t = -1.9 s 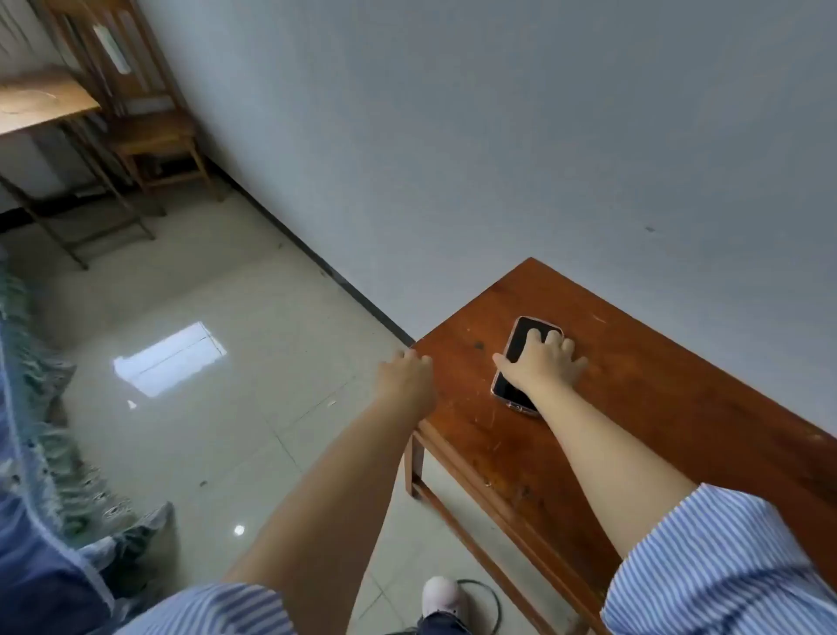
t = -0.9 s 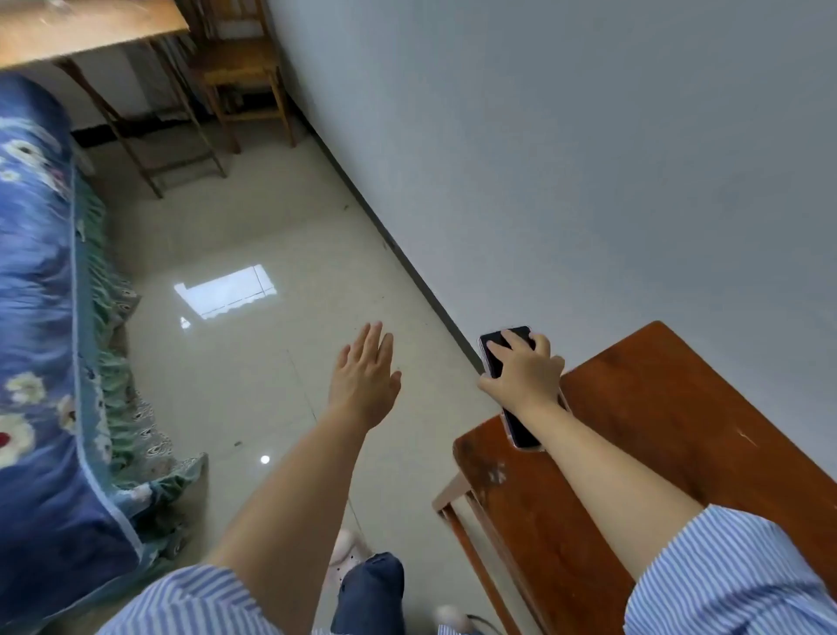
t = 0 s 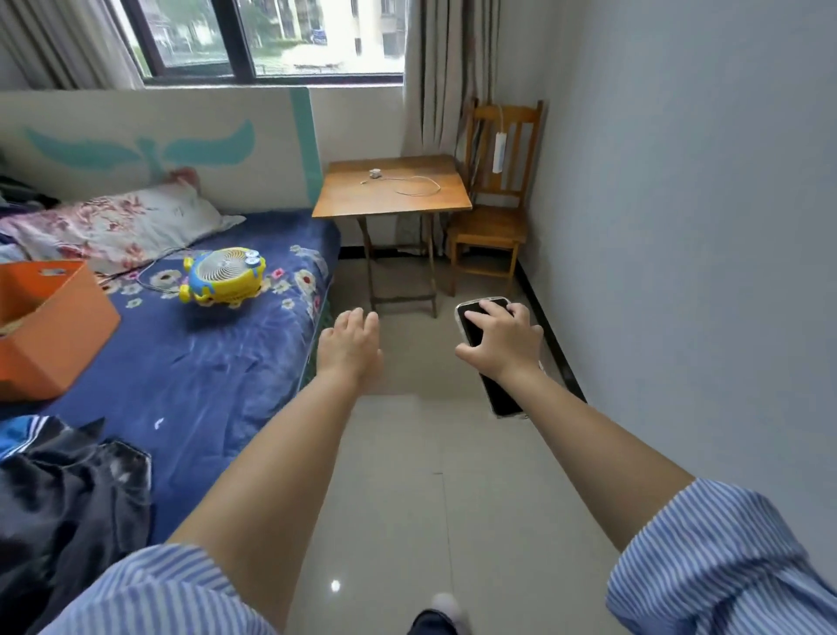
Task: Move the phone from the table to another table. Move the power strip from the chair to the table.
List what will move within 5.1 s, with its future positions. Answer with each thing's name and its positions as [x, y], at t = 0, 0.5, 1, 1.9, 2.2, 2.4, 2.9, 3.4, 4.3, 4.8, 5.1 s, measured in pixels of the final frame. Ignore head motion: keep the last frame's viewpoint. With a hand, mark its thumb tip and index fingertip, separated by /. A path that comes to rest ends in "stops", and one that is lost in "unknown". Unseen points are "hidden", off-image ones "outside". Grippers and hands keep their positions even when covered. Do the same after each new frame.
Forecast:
black phone in clear case: [498, 357] [425, 214] [395, 168] [356, 183] [348, 198] stops
left hand: [373, 348]/[368, 312] [337, 211]/[332, 194] [332, 168]/[329, 159] [321, 184]/[319, 185] [324, 202]/[319, 200] [328, 207]/[321, 203] [334, 181]/[331, 176] [409, 135]/[409, 127] [491, 100]/[487, 101] [498, 117]/[495, 123] [500, 119]/[501, 122]
right hand: [460, 346]/[466, 317] [400, 207]/[403, 191] [375, 160]/[379, 150] [342, 178]/[344, 176] [335, 195]/[334, 191] [335, 199]/[333, 193] [346, 181]/[345, 179] [424, 130]/[425, 127] [511, 93]/[511, 91] [512, 110]/[509, 106] [513, 120]/[510, 113]

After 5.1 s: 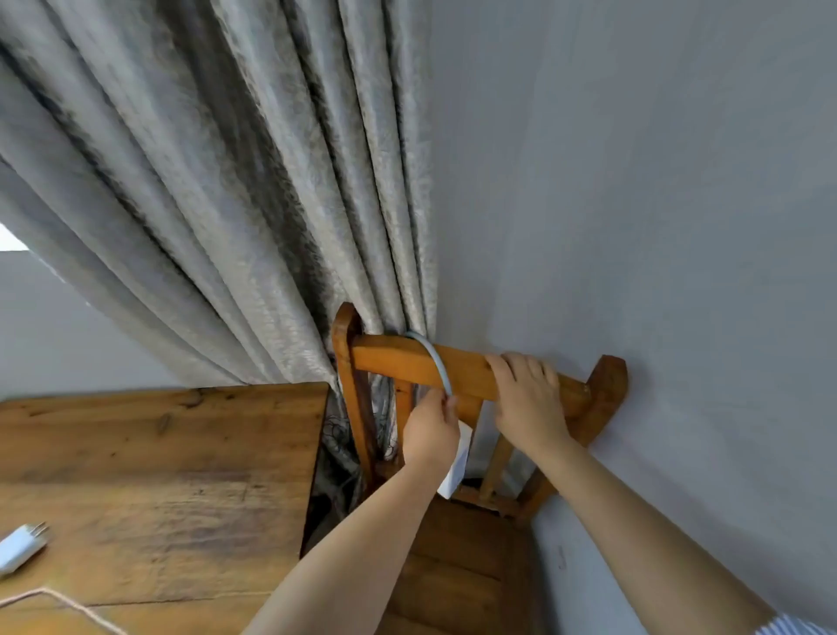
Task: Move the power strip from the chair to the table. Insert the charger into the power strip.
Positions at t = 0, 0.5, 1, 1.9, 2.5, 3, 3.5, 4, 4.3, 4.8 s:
white power strip: [455, 461] [369, 522] [309, 425] [151, 542] [136, 565] [161, 554] [161, 494] [146, 495] stops
left hand: [451, 394]/[454, 409] [383, 367]/[383, 391] [307, 272]/[307, 295] [189, 411]/[185, 428] [160, 530]/[175, 494] [134, 579]/[150, 533] [140, 509]/[157, 464] [17, 609]/[29, 568] outside outside
right hand: [502, 402]/[492, 363] [454, 376]/[457, 352] [428, 386]/[425, 357] [279, 413]/[274, 379] [238, 521]/[243, 540] [250, 519]/[256, 515] [248, 488]/[257, 481] [181, 530]/[179, 513] [27, 609]/[32, 598] [21, 566]/outside

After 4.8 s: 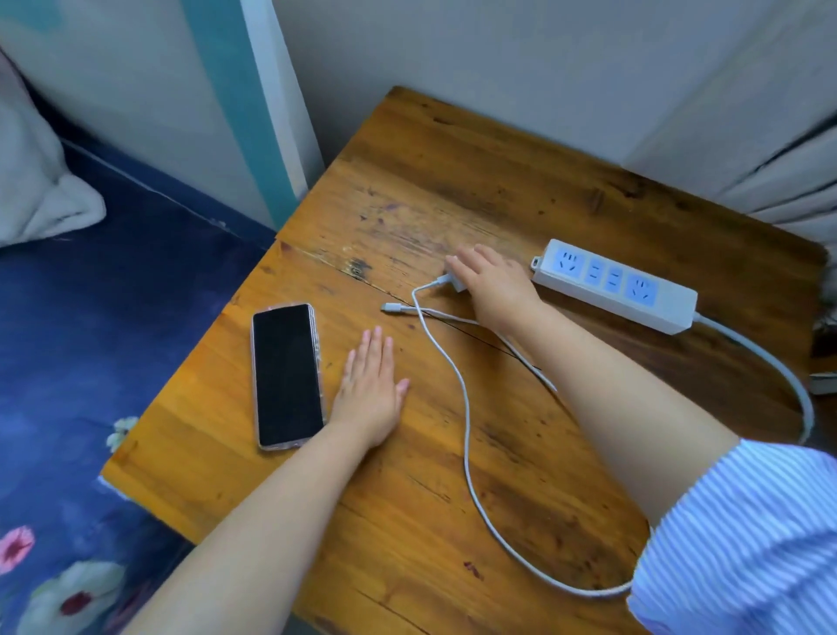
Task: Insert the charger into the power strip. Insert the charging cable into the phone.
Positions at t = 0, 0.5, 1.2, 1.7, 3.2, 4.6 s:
white charger plug: [460, 278] [566, 310] [642, 270] [628, 271] stops
white charging cable: [504, 445] [521, 436] [549, 411] [549, 408] [562, 406] [555, 422]
left hand: [403, 372]/[382, 328] [424, 358]/[407, 321] [506, 332]/[490, 295] [509, 333]/[491, 297] [484, 340]/[479, 308] [283, 409]/[338, 349]
right hand: [479, 293]/[446, 249] [567, 322]/[559, 293] [641, 284]/[642, 246] [633, 282]/[635, 244] [640, 290]/[632, 241] [416, 367]/[414, 365]

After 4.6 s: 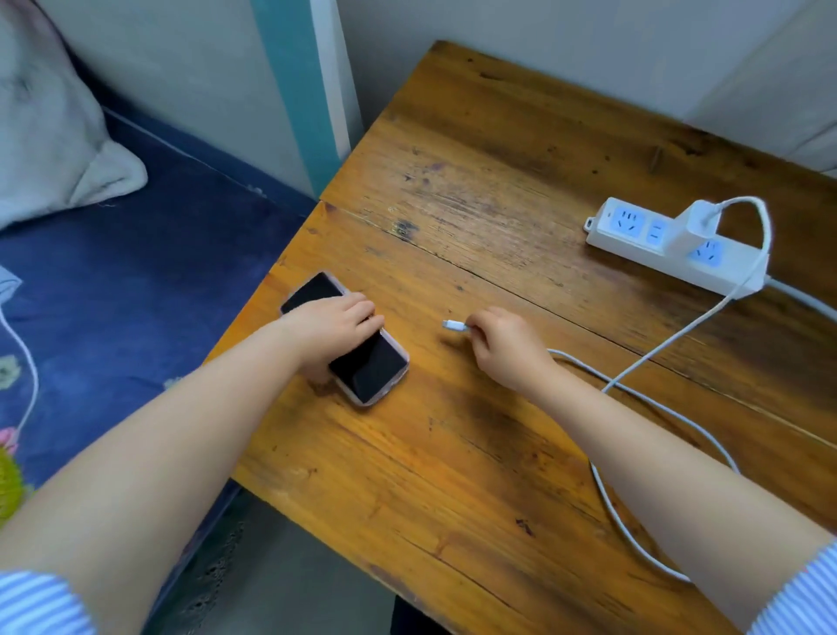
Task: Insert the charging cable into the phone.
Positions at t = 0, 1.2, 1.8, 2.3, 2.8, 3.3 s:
black phone in clear case: [345, 339] [421, 371] [424, 375] [429, 386] [419, 376] [420, 306]
white charging cable: [609, 386] [627, 412] [630, 412] [627, 421] [619, 426] [624, 408]
left hand: [333, 367]/[386, 310] [407, 422]/[408, 346] [411, 423]/[417, 349] [409, 441]/[423, 365] [394, 430]/[413, 355] [416, 341]/[443, 268]
right hand: [469, 327]/[464, 326] [504, 361]/[499, 361] [502, 370]/[498, 373] [503, 391]/[502, 398] [491, 381]/[487, 392] [507, 350]/[495, 328]

